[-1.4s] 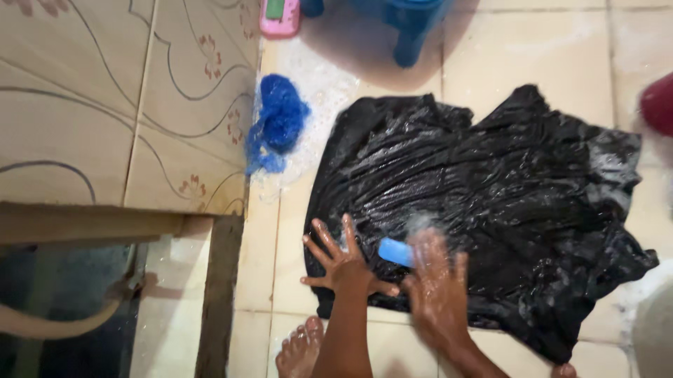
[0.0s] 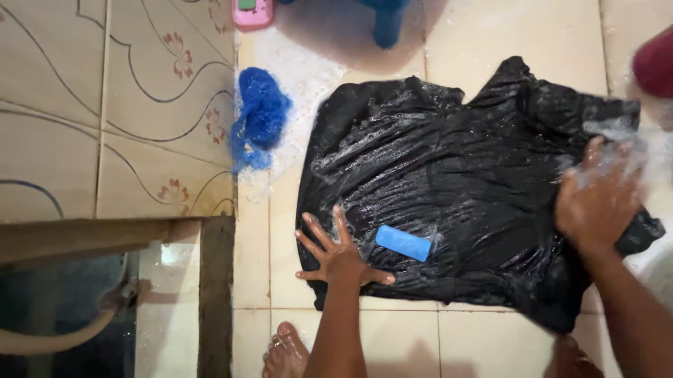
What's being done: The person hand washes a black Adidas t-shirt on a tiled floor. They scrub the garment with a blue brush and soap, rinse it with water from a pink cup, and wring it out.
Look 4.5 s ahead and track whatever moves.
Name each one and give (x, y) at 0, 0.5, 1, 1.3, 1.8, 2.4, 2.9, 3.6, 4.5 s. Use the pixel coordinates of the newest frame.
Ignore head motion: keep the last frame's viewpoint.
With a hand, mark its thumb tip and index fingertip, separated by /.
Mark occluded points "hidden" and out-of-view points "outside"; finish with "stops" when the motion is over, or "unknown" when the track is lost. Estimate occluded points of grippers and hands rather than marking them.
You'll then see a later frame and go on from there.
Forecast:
black t-shirt: (468, 194) (458, 196) (472, 202) (472, 191) (467, 190) (470, 186) (466, 187) (477, 189) (475, 214)
blue soap bar: (404, 243) (404, 243) (404, 243) (404, 243) (404, 243) (404, 243) (404, 243) (404, 243) (362, 275)
left hand: (394, 282)/(333, 206) (389, 278)/(328, 205) (363, 303)/(285, 256) (363, 302)/(282, 250) (363, 300)/(282, 252) (364, 298)/(283, 250) (359, 296)/(277, 244) (365, 301)/(284, 251) (354, 306)/(311, 261)
right hand: (556, 175)/(589, 141) (512, 241)/(535, 210) (325, 259)/(319, 218) (384, 134)/(396, 95) (354, 134)/(352, 99) (490, 143)/(525, 116) (567, 157)/(608, 135) (551, 138)/(586, 112) (367, 281)/(367, 260)

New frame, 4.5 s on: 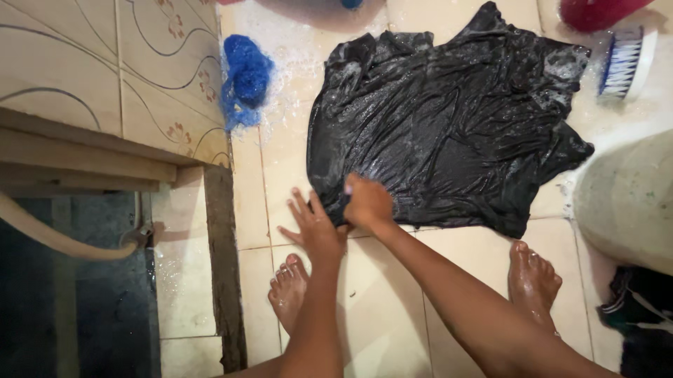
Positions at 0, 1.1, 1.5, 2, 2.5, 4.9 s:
black t-shirt: (442, 131) (410, 129) (458, 126) outside (455, 125) (420, 134)
blue soap bar: (348, 189) (444, 222) (469, 234) outside hidden hidden
left hand: (348, 228)/(306, 192) (415, 173)/(413, 167) (518, 123)/(511, 50) outside (361, 201)/(361, 193) (337, 178)/(314, 154)
right hand: (356, 203)/(354, 186) (419, 225)/(441, 186) (440, 187)/(438, 179) outside (540, 183)/(548, 178) unknown

